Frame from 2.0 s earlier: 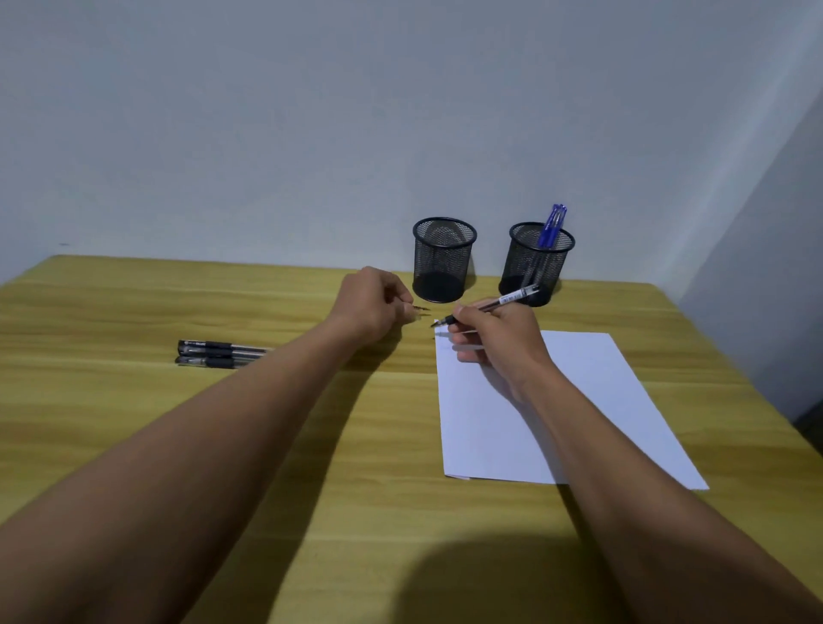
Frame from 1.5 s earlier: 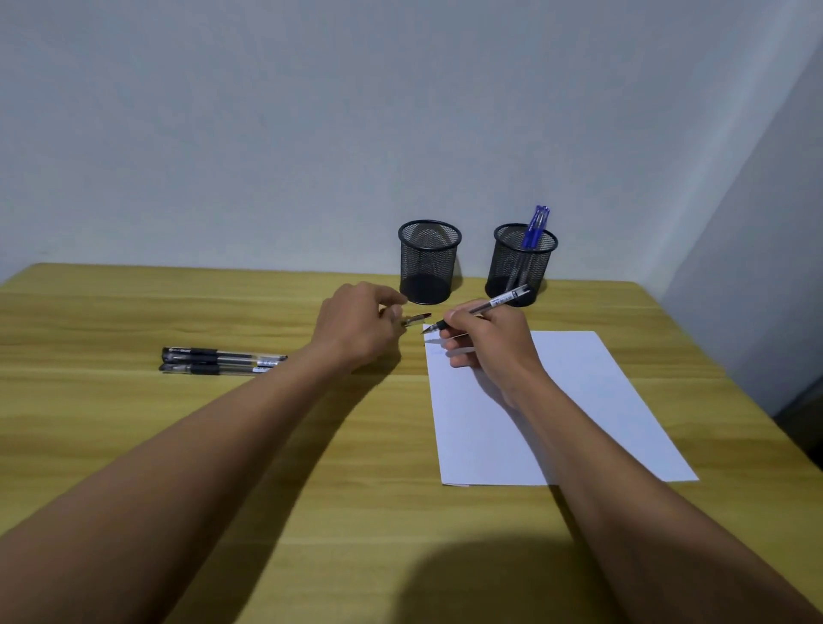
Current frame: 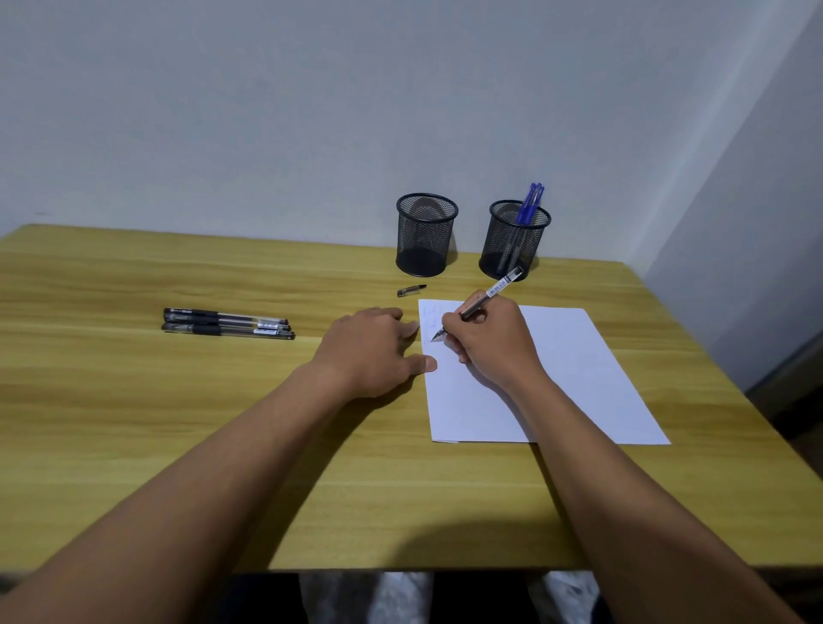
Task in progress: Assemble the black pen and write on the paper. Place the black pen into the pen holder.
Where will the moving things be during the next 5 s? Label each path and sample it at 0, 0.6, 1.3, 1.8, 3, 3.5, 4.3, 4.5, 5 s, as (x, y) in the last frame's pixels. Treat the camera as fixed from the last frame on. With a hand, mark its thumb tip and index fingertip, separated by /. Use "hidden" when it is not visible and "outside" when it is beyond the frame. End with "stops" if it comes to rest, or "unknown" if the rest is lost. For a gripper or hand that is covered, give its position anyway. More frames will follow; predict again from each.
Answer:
black gel pen: (478, 304) (488, 298) (501, 266) (508, 250) (500, 247) (459, 230) (445, 171) (445, 186) (417, 221)
pen cap with black clip: (411, 291) (411, 291) (414, 291) (436, 260) (443, 255) (420, 228) (457, 133) (447, 153) (401, 196)
left hand: (437, 357)/(418, 318) (438, 355)/(420, 312) (399, 290)/(408, 288) (425, 258)/(433, 255) (430, 253)/(439, 247) (408, 222)/(415, 218) (436, 244)/(413, 218) (435, 244)/(411, 216) (396, 238)/(375, 207)
right hand: (449, 316)/(456, 328) (457, 309)/(457, 321) (474, 269)/(472, 271) (479, 249)/(479, 249) (462, 247)/(465, 251) (468, 224)/(476, 200) (443, 162)/(447, 161) (438, 172)/(441, 175) (424, 166)/(421, 158)

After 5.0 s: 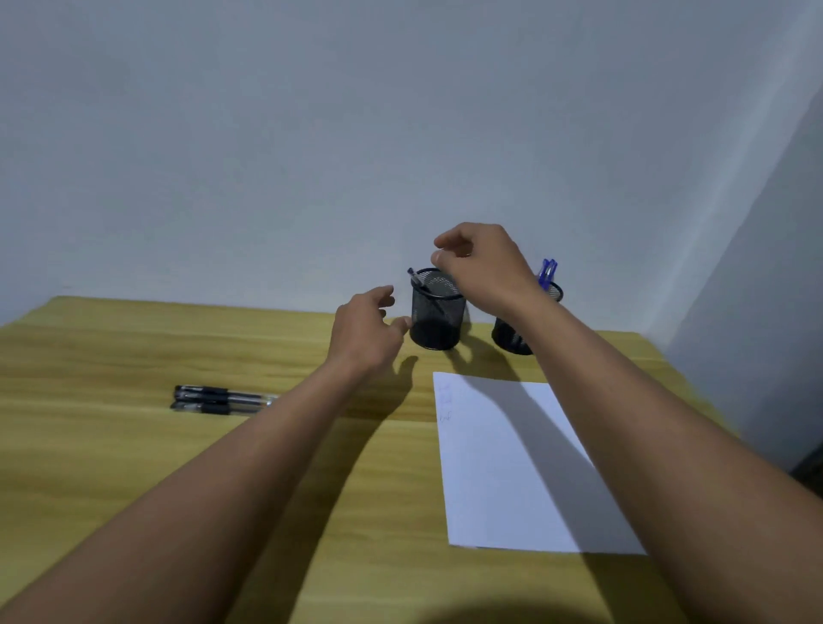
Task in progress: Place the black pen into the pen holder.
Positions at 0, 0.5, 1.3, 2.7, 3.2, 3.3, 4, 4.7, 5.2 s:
black gel pen: (231, 392) (231, 392) (241, 381) (461, 330) (499, 349) (482, 353) (494, 368) (498, 408) (503, 410)
pen cap with black clip: hidden hidden (190, 379) (406, 335) (369, 351) (392, 355) (431, 375) stops
left hand: (409, 317)/(388, 285) (218, 368)/(227, 359) (192, 371)/(208, 366) (398, 336)/(402, 329) (351, 348)/(358, 347) (376, 355)/(384, 349) (410, 353)/(413, 349) (449, 453)/(436, 405) (448, 454)/(435, 406)
right hand: (437, 251)/(435, 242) (283, 383)/(286, 367) (293, 374)/(290, 385) (426, 323)/(425, 328) (466, 348)/(464, 354) (449, 353)/(448, 361) (463, 365)/(456, 371) (463, 415)/(470, 426) (465, 419)/(474, 429)

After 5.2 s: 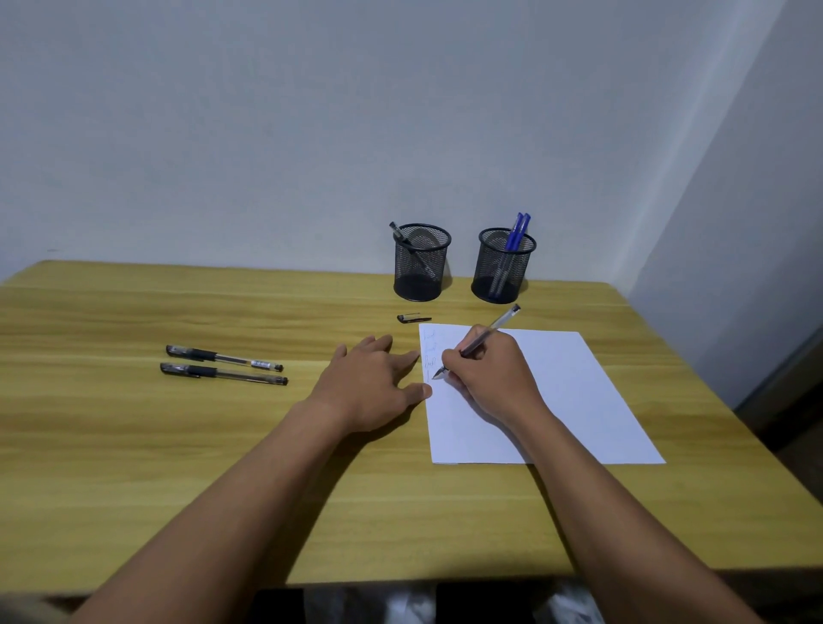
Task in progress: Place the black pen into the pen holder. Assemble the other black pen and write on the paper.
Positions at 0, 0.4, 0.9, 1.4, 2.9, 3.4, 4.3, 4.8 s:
black gel pen: (477, 342) (482, 339) (489, 323) (490, 292) (450, 286) (473, 205) (441, 232) (414, 247)
pen cap with black clip: (413, 318) (413, 318) (413, 318) (416, 317) (414, 264) (473, 156) (443, 207) hidden
left hand: (430, 383)/(418, 346) (431, 383)/(419, 346) (430, 377)/(418, 349) (408, 313)/(406, 311) (408, 263)/(414, 258) (422, 269)/(378, 240) (421, 263)/(390, 239) (284, 282)/(281, 264)
right hand: (444, 354)/(453, 362) (452, 347)/(461, 359) (459, 334)/(465, 341) (466, 292)/(466, 296) (461, 290)/(460, 286) (470, 206)/(473, 202) (445, 194)/(449, 184) (328, 267)/(330, 256)

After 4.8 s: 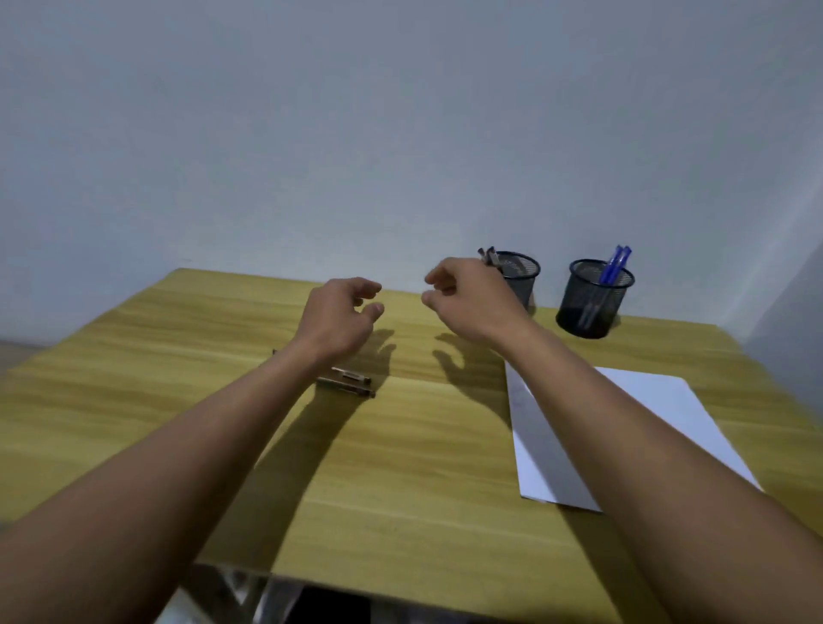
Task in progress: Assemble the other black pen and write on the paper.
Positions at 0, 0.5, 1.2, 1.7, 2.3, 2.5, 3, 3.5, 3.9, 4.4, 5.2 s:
black gel pen: (339, 372) (316, 369) (410, 302) (536, 315) (586, 320) (569, 339) (573, 365) (574, 366) (584, 393) (580, 398) (589, 395)
pen cap with black clip: hidden hidden (373, 312) (479, 315) (465, 316) (474, 330) (515, 346) stops
left hand: (380, 302)/(378, 285) (291, 353)/(293, 348) (374, 308)/(376, 308) (475, 315)/(477, 309) (457, 316)/(462, 316) (459, 332)/(466, 325) (509, 339)/(507, 336) (520, 424)/(496, 381) (526, 440)/(510, 386) stops
right hand: (424, 292)/(425, 281) (365, 367)/(358, 381) (429, 290)/(429, 291) (501, 310)/(498, 310) (552, 316)/(552, 321) (542, 335)/(538, 341) (537, 366)/(539, 374) (541, 367)/(537, 378) (546, 397)/(555, 410) (542, 403)/(548, 414) (554, 407)/(561, 419)

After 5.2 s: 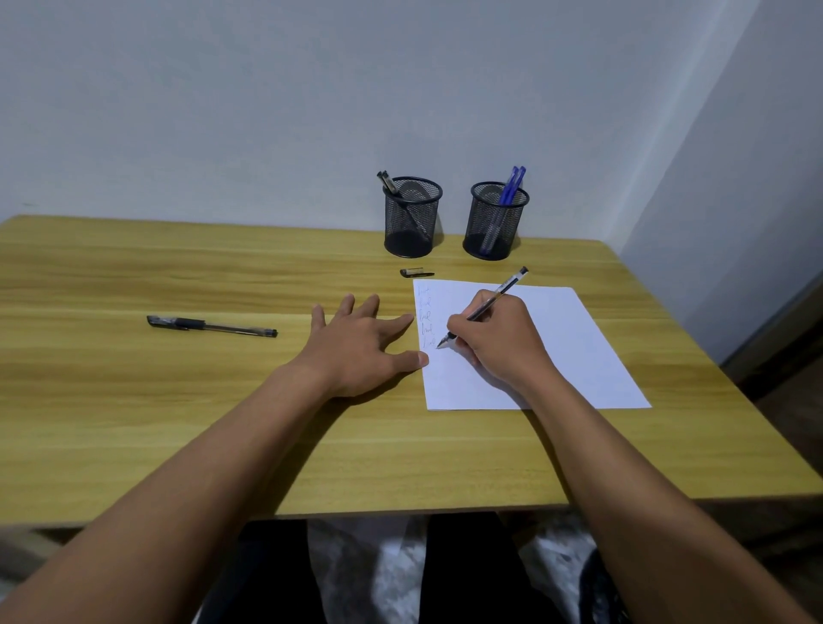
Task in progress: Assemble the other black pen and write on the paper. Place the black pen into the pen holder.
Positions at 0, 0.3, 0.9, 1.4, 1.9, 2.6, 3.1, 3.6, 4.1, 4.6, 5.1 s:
black gel pen: (484, 308) (494, 292) (494, 239) (494, 230) (499, 211) (467, 229) (437, 133) (416, 186) stops
black gel pen: (212, 327) (212, 327) (212, 327) (212, 327) (212, 327) (212, 327) (212, 327) (212, 327) (212, 327) (187, 331) (241, 266)
pen cap with black clip: (417, 273) (417, 273) (418, 273) (431, 241) (439, 214) (432, 202) (454, 91) (417, 156) hidden hidden hidden
left hand: (427, 353)/(414, 308) (426, 350)/(413, 308) (411, 263)/(407, 263) (416, 241)/(420, 235) (428, 216)/(432, 208) (423, 181)/(417, 173) (426, 220)/(373, 187) (414, 220)/(386, 194) (327, 232)/(307, 197) (173, 319)/(186, 300) (232, 275)/(239, 269)
right hand: (453, 322)/(460, 332) (460, 299)/(465, 309) (469, 246)/(467, 247) (464, 234)/(467, 231) (468, 209)/(469, 209) (450, 221)/(446, 217) (437, 136)/(439, 129) (432, 145)/(447, 120) (364, 194)/(366, 174) (244, 327)/(251, 317) (301, 262)/(295, 262)

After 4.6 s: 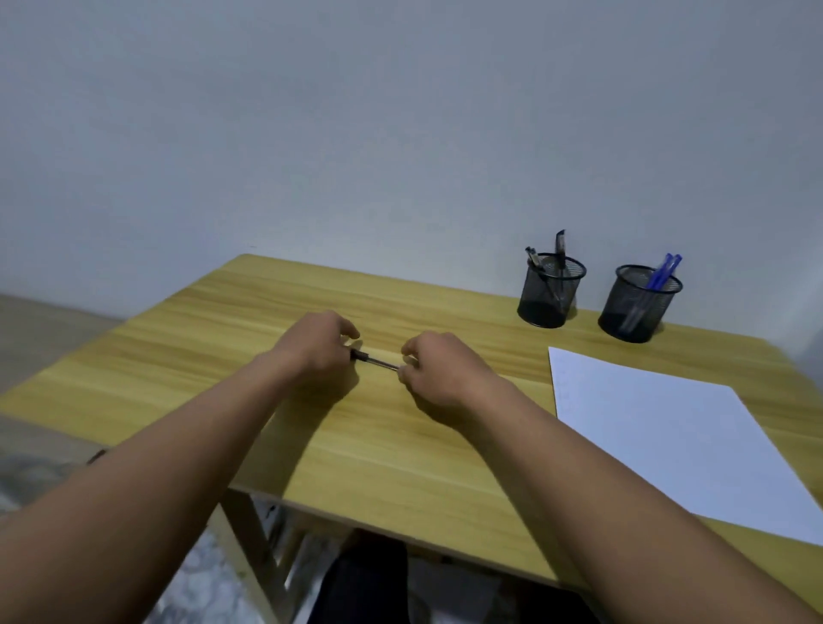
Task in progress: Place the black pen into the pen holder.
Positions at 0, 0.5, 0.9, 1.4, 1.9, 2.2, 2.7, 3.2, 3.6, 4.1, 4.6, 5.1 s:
black gel pen: (373, 362) (434, 317) (583, 297) (652, 297) (659, 303) (691, 331) (650, 359) (652, 358) (648, 394) (646, 399) (653, 402) (655, 398)
pen cap with black clip: hidden (395, 319) (515, 300) (563, 299) (567, 302) (516, 304) (553, 338) (561, 342) stops
left hand: (349, 349)/(357, 335) (404, 321)/(409, 317) (516, 307)/(515, 295) (557, 302)/(557, 295) (560, 297)/(560, 300) (504, 302)/(513, 296) (552, 329)/(551, 330) (570, 382)/(546, 343) (572, 431)/(553, 378) (571, 441)/(556, 381) stops
right hand: (403, 366)/(406, 358) (463, 319)/(458, 318) (542, 298)/(538, 297) (586, 297)/(588, 298) (588, 297)/(589, 303) (631, 329)/(628, 332) (600, 359)/(592, 364) (597, 361)/(594, 372) (595, 396)/(603, 413) (587, 400)/(596, 413) (598, 405)/(611, 420) (600, 406)/(616, 420)

